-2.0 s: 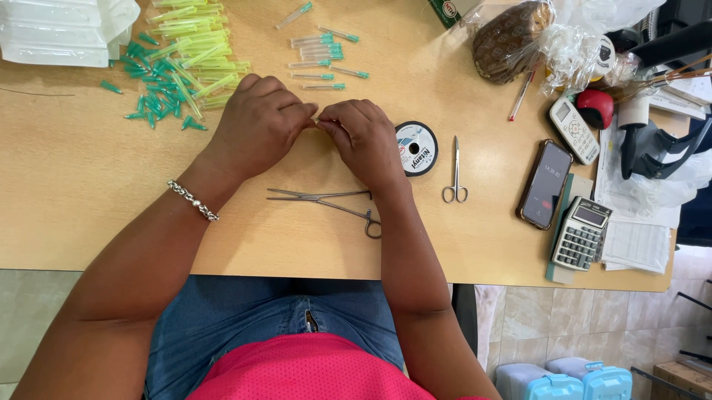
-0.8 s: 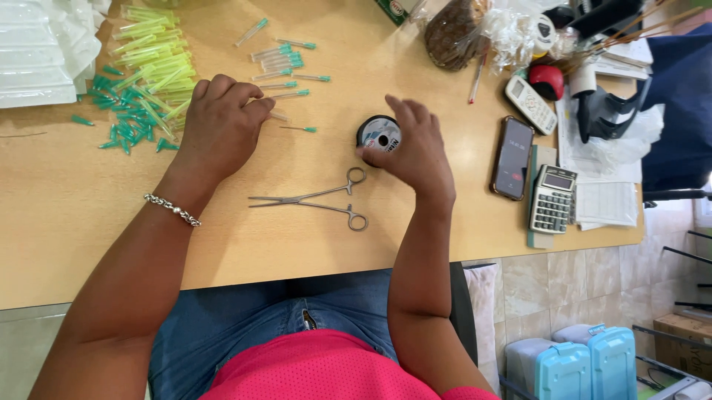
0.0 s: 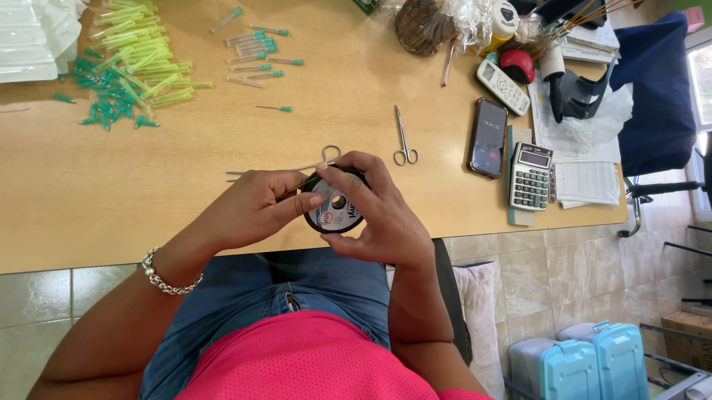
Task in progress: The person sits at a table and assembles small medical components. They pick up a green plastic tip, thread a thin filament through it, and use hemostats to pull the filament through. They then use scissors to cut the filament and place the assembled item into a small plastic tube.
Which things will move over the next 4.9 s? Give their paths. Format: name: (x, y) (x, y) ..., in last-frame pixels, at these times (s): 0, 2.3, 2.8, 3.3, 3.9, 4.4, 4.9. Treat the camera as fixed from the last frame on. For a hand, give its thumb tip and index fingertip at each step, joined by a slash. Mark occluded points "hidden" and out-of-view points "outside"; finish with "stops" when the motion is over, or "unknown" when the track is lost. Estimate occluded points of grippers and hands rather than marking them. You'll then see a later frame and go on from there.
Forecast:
black filament spool with white label: (335, 200) (364, 210) (368, 201) (379, 194) (369, 150) (354, 119) (349, 125)
thin yellow filament: hidden (360, 191) (350, 189) (348, 163) (347, 131) (330, 103) (326, 105)
left hand: (317, 193)/(320, 198) outside unknown
right hand: (320, 236)/(323, 168) (366, 191)/(362, 180) (365, 195)/(363, 187) (370, 180)/(369, 178) (355, 130)/(351, 126) (349, 82)/(352, 84) (406, 111)/(414, 106)

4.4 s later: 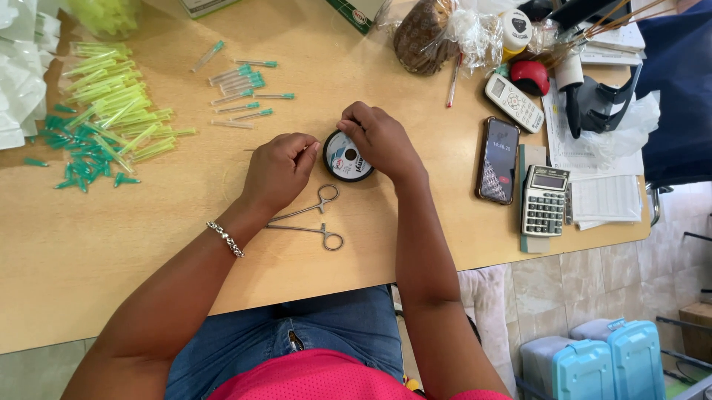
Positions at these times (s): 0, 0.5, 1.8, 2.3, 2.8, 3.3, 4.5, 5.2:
needle with green hub: (261, 154) (261, 154) (261, 154) (261, 154) (261, 154) hidden (197, 115) (194, 119)
small steel scissors: (400, 168) (400, 168) (363, 177) (410, 170) stops
thin yellow filament: (322, 144) (317, 146) (317, 146) (331, 151) (302, 134) (321, 168) (241, 141) (239, 146)
left hand: (319, 144)/(320, 148) (312, 143)/(313, 149) (308, 145)/(314, 149) (291, 146)/(299, 143) (218, 111)/(229, 109) (267, 146)/(270, 150) (205, 116)/(198, 97) (206, 117)/(197, 105)
right hand: (341, 122)/(344, 122) (405, 149)/(413, 143) (350, 181)/(352, 180) (352, 176)/(362, 157) (307, 129)/(304, 122) (356, 109)/(360, 111) (253, 141)/(249, 146) (256, 146)/(250, 152)

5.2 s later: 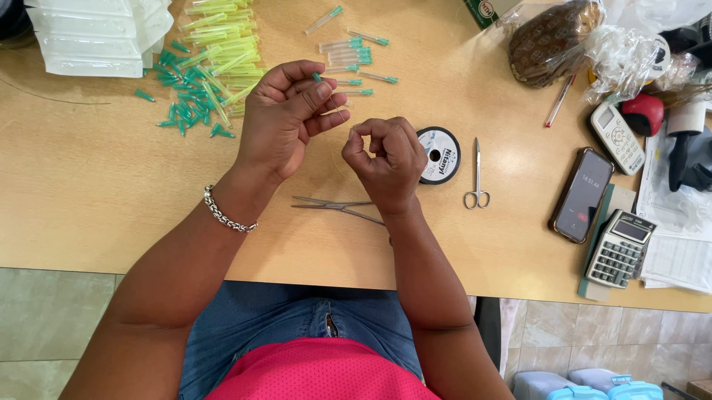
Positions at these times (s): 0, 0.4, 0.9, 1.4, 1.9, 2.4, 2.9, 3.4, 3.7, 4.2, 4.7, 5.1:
needle with green hub: (323, 88) (321, 86) (322, 88) (324, 90) (325, 91) (322, 90) (303, 75) (317, 84) (322, 90) (330, 99) (361, 144) (355, 138)
thin yellow filament: (349, 124) (347, 121) (349, 121) (348, 119) (347, 119) (346, 117) (345, 126) (344, 118) (343, 120) (342, 125) (355, 168) (350, 170)
left hand: (330, 87)/(321, 72) (325, 84)/(318, 69) (327, 86)/(320, 72) (330, 88)/(320, 75) (331, 89)/(321, 76) (328, 88)/(317, 76) (311, 73)/(298, 59) (322, 82)/(307, 59) (326, 85)/(309, 63) (336, 96)/(314, 61) (367, 149)/(363, 124) (361, 137)/(359, 125)
right hand: (364, 128)/(360, 134) (359, 127)/(358, 129) (363, 125)/(362, 130) (365, 126)/(364, 132) (363, 125)/(361, 132) (347, 125)/(356, 112) (352, 130)/(363, 124) (344, 130)/(359, 121) (333, 138)/(371, 109) (349, 133)/(376, 110) (476, 98)/(474, 102) (465, 97)/(465, 99)

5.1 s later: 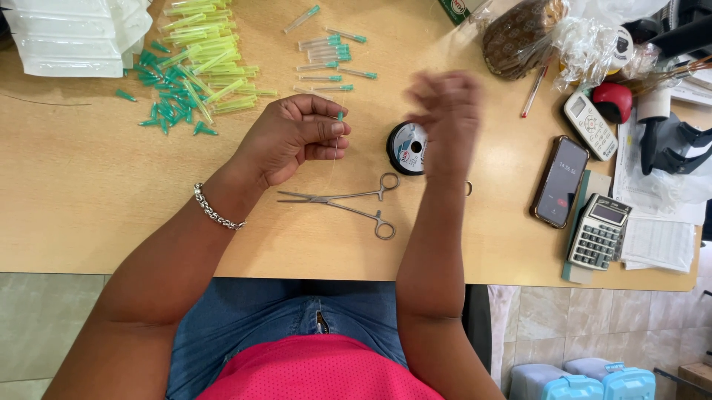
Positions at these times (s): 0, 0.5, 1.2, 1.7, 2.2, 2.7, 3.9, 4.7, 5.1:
needle with green hub: (338, 128) (346, 139) (344, 139) (347, 140) (353, 147) (358, 152) (277, 64) (302, 78) (285, 64)
steel hemostat forceps: (339, 202) (339, 202) (339, 202) (339, 202) (339, 202) (339, 202) (339, 202) (346, 203) (343, 187)
thin yellow filament: (335, 159) (394, 104) (385, 96) (408, 86) (397, 101) (400, 102) (263, 15) (378, 52) (370, 52)
left hand: (344, 126)/(341, 115) (350, 143)/(349, 129) (350, 141)/(347, 127) (352, 143)/(351, 130) (358, 155)/(356, 140) (361, 161)/(360, 148) (275, 61)/(270, 54) (303, 78)/(292, 72) (281, 63)/(270, 59)
right hand: (442, 84)/(442, 87) (450, 83)/(445, 89) (385, 98)/(388, 109) (411, 88)/(411, 90) (422, 84)/(422, 85) (422, 83)/(421, 84) (387, 199)/(395, 176) (387, 235)/(388, 202) (339, 263)/(357, 222)

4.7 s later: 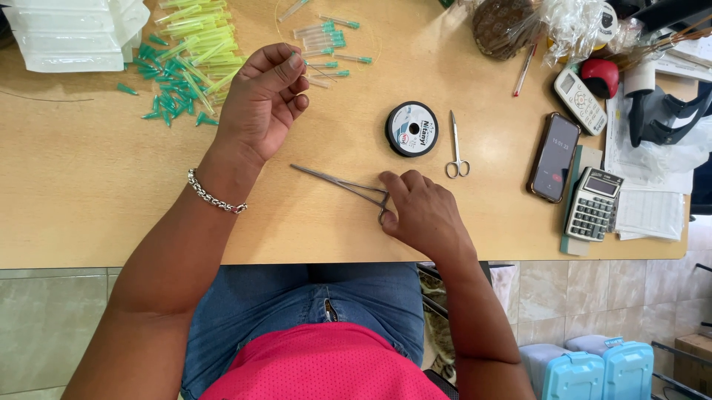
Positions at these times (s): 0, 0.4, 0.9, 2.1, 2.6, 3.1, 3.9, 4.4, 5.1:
needle with green hub: (300, 60) (284, 47) (290, 50) (304, 51) (299, 48) (299, 49) (306, 60) (301, 55) (268, 24)
steel hemostat forceps: (347, 187) (344, 169) (310, 118) (319, 103) (317, 104) (317, 104) (321, 108) (316, 106) (332, 149)
thin yellow filament: (373, 31) (365, 30) hidden (281, 13) hidden hidden (363, 26) (338, 3) (385, 50)
left hand: (302, 60)/(291, 55) (280, 45)/(268, 43) (283, 52)/(275, 48) (294, 54)/(298, 56) (290, 50)/(295, 55) (292, 51)/(296, 56) (297, 59)/(302, 67) (294, 57)/(297, 60) (261, 28)/(264, 32)
right hand: (390, 215)/(388, 182) (346, 243)/(360, 203) (305, 197)/(307, 176) (310, 175)/(328, 165) (317, 173)/(325, 169) (316, 174)/(327, 170) (340, 188)/(325, 187) (306, 180)/(331, 163) (352, 204)/(361, 164)

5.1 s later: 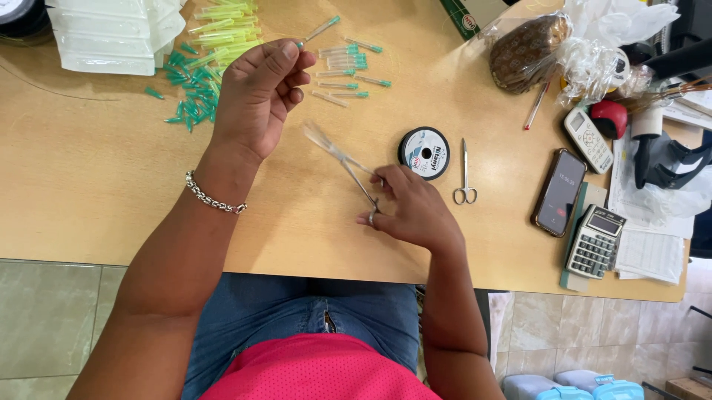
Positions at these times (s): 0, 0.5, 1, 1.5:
needle with green hub: (303, 46) (346, 91) (372, 137) (311, 62)
steel hemostat forceps: (348, 167) (345, 197) stops
thin yellow filament: (412, 80) (449, 108) (380, 137) (468, 121)
left hand: (295, 49)/(297, 52) (338, 89)/(346, 94) (367, 131)/(366, 144) (299, 60)/(304, 63)
right hand: (362, 223)/(374, 183) (373, 194)/(373, 176) (378, 140)/(379, 135) (639, 187)/(637, 180)

